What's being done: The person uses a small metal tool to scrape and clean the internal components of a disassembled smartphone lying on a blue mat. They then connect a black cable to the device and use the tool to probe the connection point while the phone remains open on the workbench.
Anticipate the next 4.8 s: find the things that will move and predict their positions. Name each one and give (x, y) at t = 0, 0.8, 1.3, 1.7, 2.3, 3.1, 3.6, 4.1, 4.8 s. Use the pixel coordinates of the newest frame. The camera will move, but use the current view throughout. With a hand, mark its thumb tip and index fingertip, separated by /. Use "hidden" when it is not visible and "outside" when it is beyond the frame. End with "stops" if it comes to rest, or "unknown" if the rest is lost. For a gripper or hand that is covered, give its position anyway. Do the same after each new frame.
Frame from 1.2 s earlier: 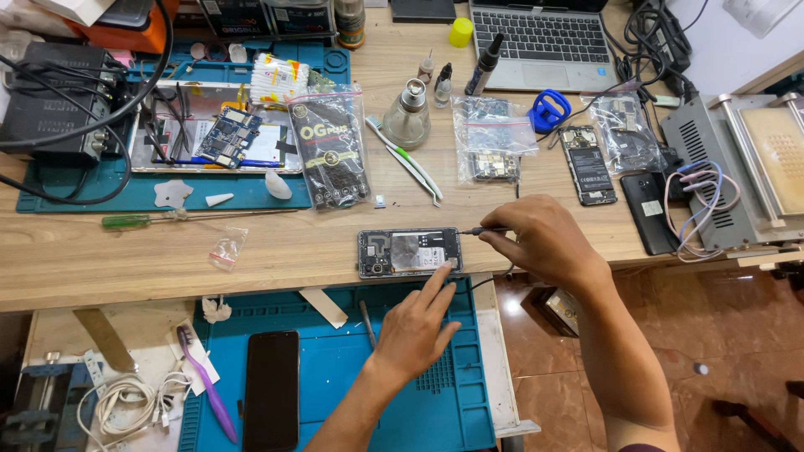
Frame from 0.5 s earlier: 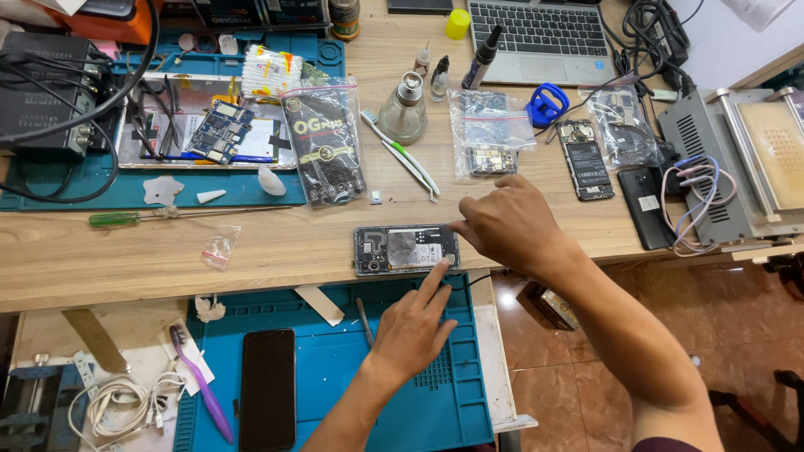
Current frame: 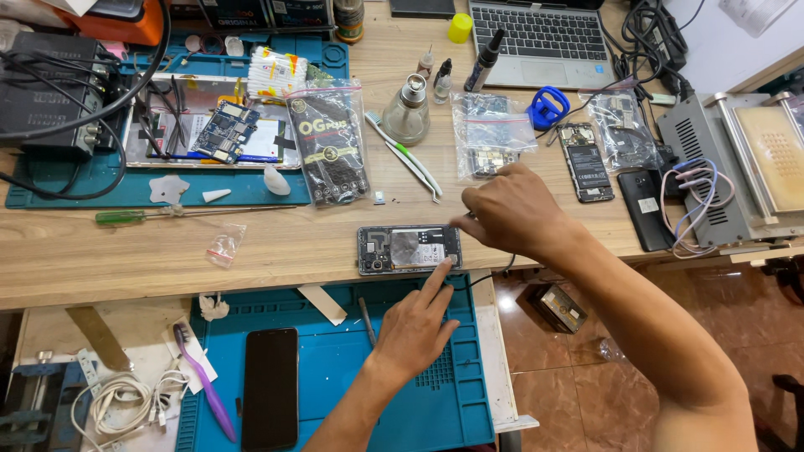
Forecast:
small metal screwdriver: (470, 216) (462, 210) (457, 206) (427, 206) (448, 252) (442, 271) (439, 272) (479, 239) (486, 224)
left hand: (456, 323)/(451, 290) (456, 323)/(452, 293) (455, 324)/(450, 294) (453, 328)/(448, 299) (390, 271)/(396, 256) (394, 273)/(399, 271) (388, 269)/(393, 269) (457, 308)/(448, 276) (459, 326)/(455, 294)
right hand: (451, 224)/(487, 219) (457, 220)/(487, 215) (448, 213)/(450, 206) (427, 214)/(427, 204) (459, 255)/(451, 245) (454, 277)/(445, 266) (448, 278)/(440, 266) (484, 244)/(483, 232) (480, 230)/(488, 222)

